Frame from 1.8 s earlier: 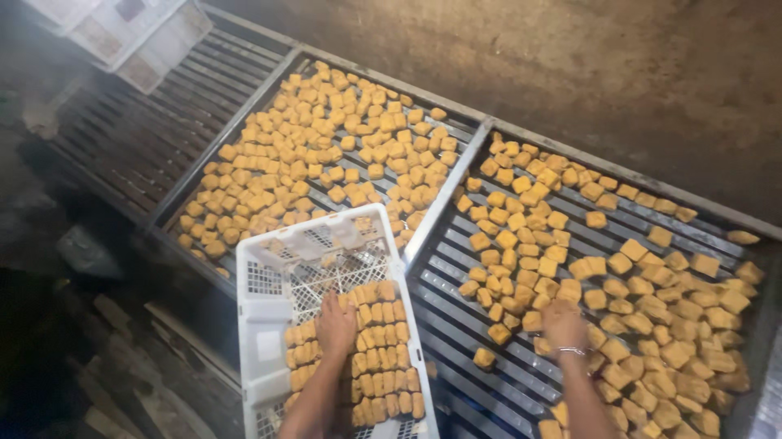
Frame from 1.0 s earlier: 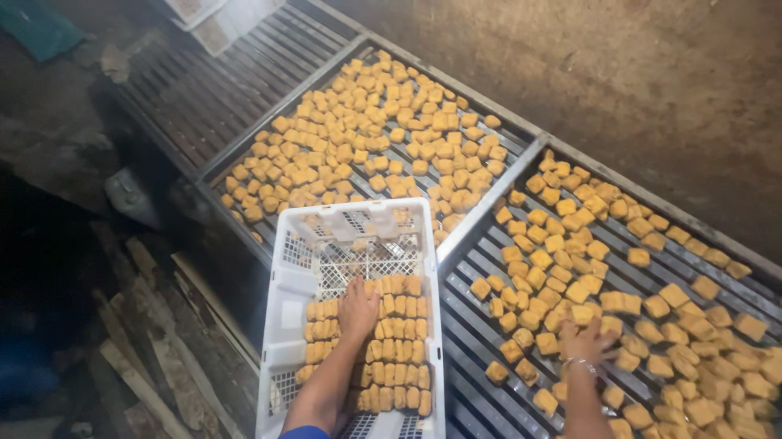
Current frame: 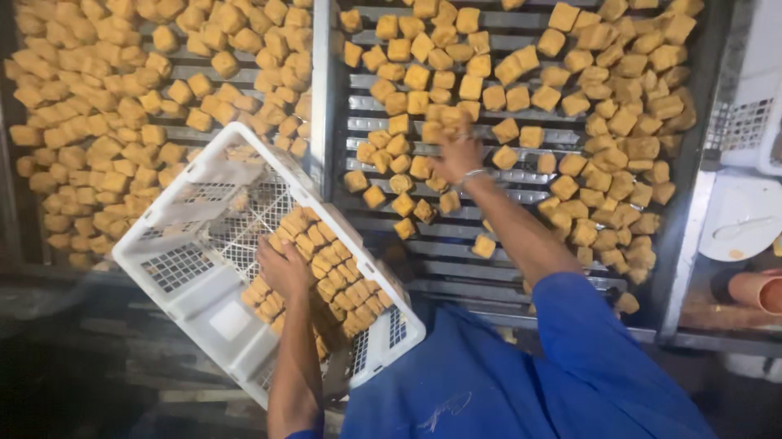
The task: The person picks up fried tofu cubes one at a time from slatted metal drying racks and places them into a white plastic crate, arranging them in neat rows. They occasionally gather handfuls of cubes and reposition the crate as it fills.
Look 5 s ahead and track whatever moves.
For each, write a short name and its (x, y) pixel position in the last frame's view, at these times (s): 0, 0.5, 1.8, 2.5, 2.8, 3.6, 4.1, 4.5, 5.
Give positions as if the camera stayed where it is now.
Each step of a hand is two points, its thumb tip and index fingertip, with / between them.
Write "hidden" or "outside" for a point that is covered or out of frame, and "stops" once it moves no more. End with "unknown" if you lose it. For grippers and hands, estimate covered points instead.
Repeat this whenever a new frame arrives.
white plastic crate: (269, 262) (268, 260) (266, 259) (258, 265) (258, 266) (258, 267) (260, 261) (273, 261) (307, 241)
handful of fried tofu cubes: hidden hidden (535, 161) (519, 179) (509, 161) (456, 141) (426, 160) (414, 181) (399, 179)
right hand: (433, 159)/(440, 125) (413, 186)/(402, 178) (517, 164)/(526, 159) (509, 189)/(519, 177) (507, 177)/(506, 162) (467, 159)/(454, 141) (422, 172)/(427, 145) (407, 196)/(419, 161) (394, 202)/(403, 171)

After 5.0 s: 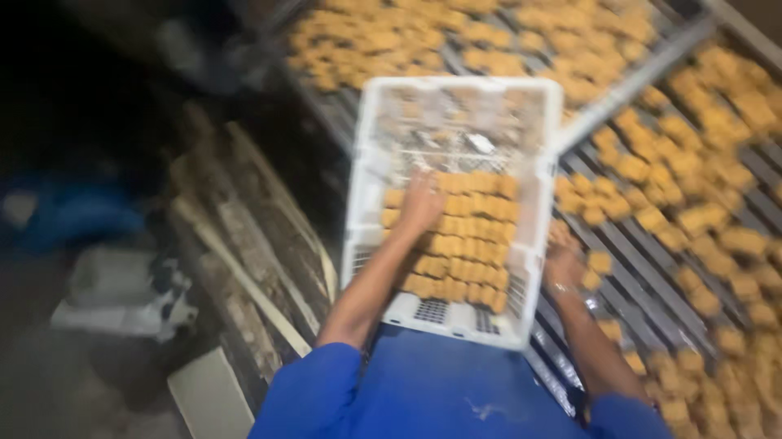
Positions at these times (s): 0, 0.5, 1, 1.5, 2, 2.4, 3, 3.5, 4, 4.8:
handful of fried tofu cubes: (557, 234) (622, 211) (504, 203) (488, 204) (506, 216) (512, 221) (525, 221) (470, 181) (409, 171) (419, 183)
left hand: (446, 188)/(435, 162) (460, 203)/(451, 181) (468, 208)/(469, 183) (458, 206)/(449, 184) (469, 215)/(467, 192) (473, 220)/(485, 209) (468, 219)/(488, 207) (425, 197)/(455, 189) (386, 170)/(396, 162) (407, 175)/(405, 172)
right hand: (536, 245)/(564, 232) (594, 207)/(642, 205) (519, 222)/(550, 186) (511, 221)/(556, 212) (508, 238)/(558, 217) (492, 246)/(554, 217) (498, 247)/(557, 215) (460, 212)/(489, 161) (428, 190)/(408, 167) (430, 194)/(428, 161)

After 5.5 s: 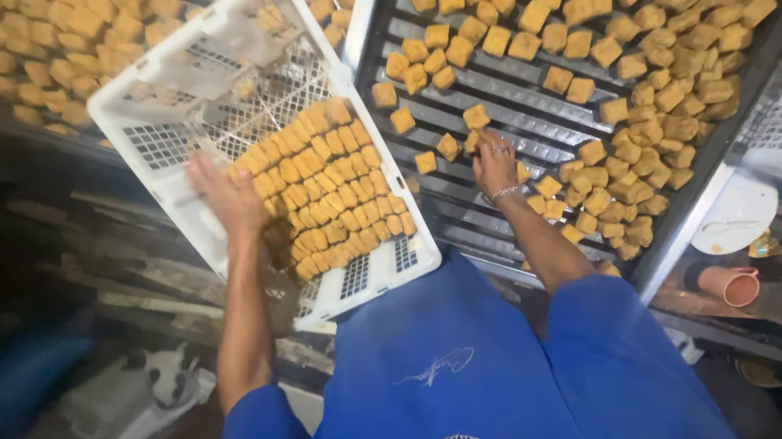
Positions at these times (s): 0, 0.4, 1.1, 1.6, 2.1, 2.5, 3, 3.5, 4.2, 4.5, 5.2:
white plastic crate: (269, 165) (264, 168) (266, 175) (268, 176) (273, 173) (275, 168) (299, 158) (288, 162) (293, 161) (293, 161) (288, 166)
handful of fried tofu cubes: (475, 141) (483, 124) (450, 146) (430, 157) (424, 114) (411, 91) (390, 64) outside (299, 80) (290, 75) (295, 96)
left hand: (242, 176)/(199, 156) (189, 217)/(153, 208) (197, 209)/(154, 202) (204, 204)/(159, 197) (208, 207)/(164, 198) (217, 207)/(169, 199) (223, 186)/(172, 181) (204, 167)/(166, 160) (300, 79)/(292, 71) (280, 76)/(282, 75) (290, 99)/(290, 104)
right hand: (476, 157)/(481, 141) (475, 138)/(487, 124) (440, 158)/(446, 140) (419, 163)/(434, 142) (407, 128)/(423, 100) (392, 104)/(413, 71) (346, 100)/(372, 59) (383, 1)/outside (307, 92)/(295, 70) (294, 73)/(284, 63) (417, 25)/(402, 13)

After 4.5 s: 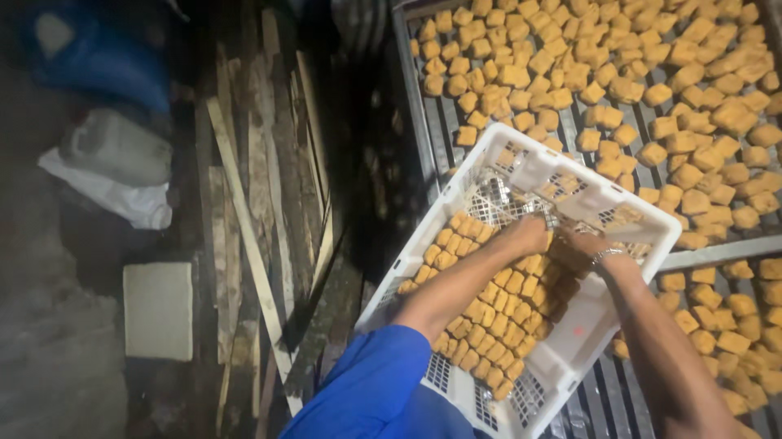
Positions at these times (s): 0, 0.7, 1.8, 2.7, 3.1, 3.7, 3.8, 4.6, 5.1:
white plastic crate: (516, 287) (508, 283) (517, 270) (510, 264) (510, 267) (517, 267) (510, 266) (531, 265) (531, 265)
handful of fried tofu cubes: (560, 244) (561, 264) (561, 264) (561, 264) (561, 264) (561, 264) (561, 264) hidden hidden
handful of fried tofu cubes: hidden hidden outside outside outside (707, 436) outside (502, 185) (482, 201)
left hand: (550, 233)/(545, 229) (534, 245)/(524, 242) (502, 233)/(501, 208) (491, 232)/(488, 206) (489, 234)/(485, 208) (488, 229)/(487, 207) (476, 230)/(474, 219) (521, 284)/(507, 274) (511, 208)/(512, 201)
right hand: (546, 234)/(544, 219) (674, 340)/(676, 324) outside (637, 432)/outside (676, 433)/outside (666, 411)/outside (675, 416)/outside (505, 209)/(501, 179) (487, 199)/(492, 187)

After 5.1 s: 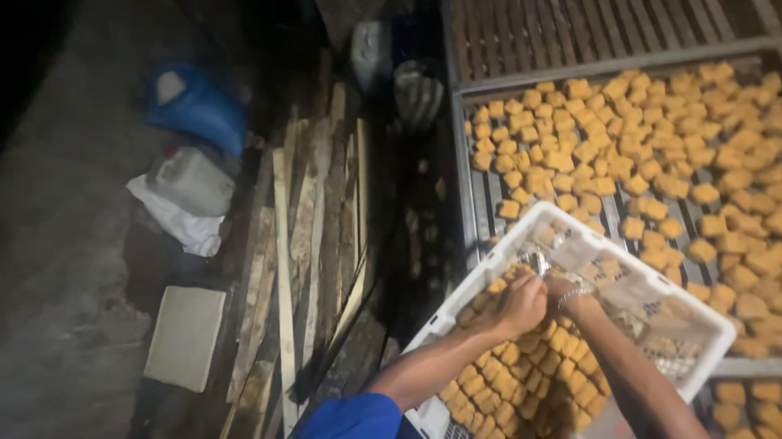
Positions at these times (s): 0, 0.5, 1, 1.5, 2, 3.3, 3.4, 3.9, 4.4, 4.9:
white plastic crate: (562, 341) (562, 341) (562, 341) (579, 383) (520, 336) (498, 305) (496, 307) (486, 302) (487, 299) (498, 307)
handful of fried tofu cubes: (519, 278) (536, 287) (543, 295) (534, 299) stops
left hand: (550, 290)/(550, 282) (551, 270)/(544, 268) (562, 284)/(539, 281) (524, 274)/(529, 259) (445, 259)/(442, 233) (437, 247)/(432, 228) (439, 248)/(435, 229) (436, 250)/(429, 232) (437, 251)/(434, 233) (451, 257)/(448, 238)
right hand: (524, 277)/(530, 265) (551, 305)/(553, 293) (568, 330)/(575, 319) outside (612, 434)/(642, 429) outside outside outside outside outside

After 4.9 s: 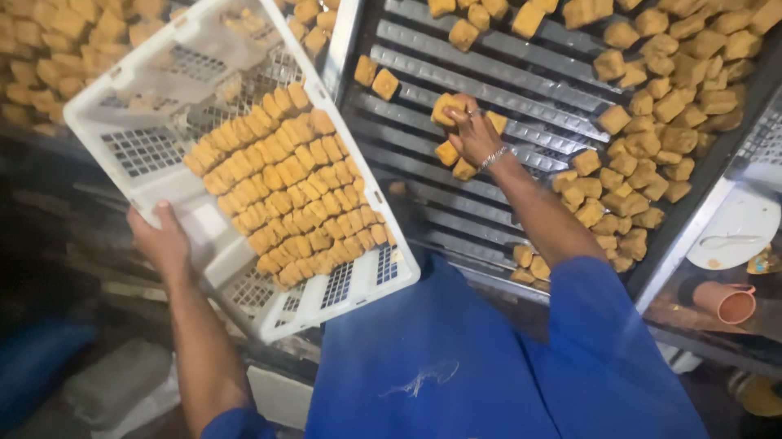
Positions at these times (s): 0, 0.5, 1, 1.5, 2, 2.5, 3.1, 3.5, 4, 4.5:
white plastic crate: (244, 168) (252, 173) (279, 161) (287, 169) (287, 169) (287, 169) (264, 159) (252, 163) (253, 170) (258, 179)
handful of fried tofu cubes: (451, 111) (462, 124) (460, 100) (265, 71) (284, 80) (279, 85) stops
handful of fried tofu cubes: hidden hidden hidden hidden hidden hidden (453, 166) (482, 150) (420, 79) (368, 64)
left hand: (164, 204)/(140, 199) (167, 198)/(145, 190) (173, 191)/(143, 184) (352, 130)/(323, 106) (253, 86)/(242, 70) (260, 95)/(249, 82) (267, 101)/(239, 86) (258, 103)/(234, 90) (257, 110)/(230, 95) (260, 114)/(235, 100)
right hand: (448, 130)/(450, 104) (443, 140)/(463, 107) (440, 115)/(468, 71) (289, 62)/(260, 73) (291, 76)/(264, 74) (289, 79)/(286, 74) (432, 79)/(424, 77) (480, 163)/(486, 141) (408, 100)/(425, 80) (367, 91)/(370, 62)

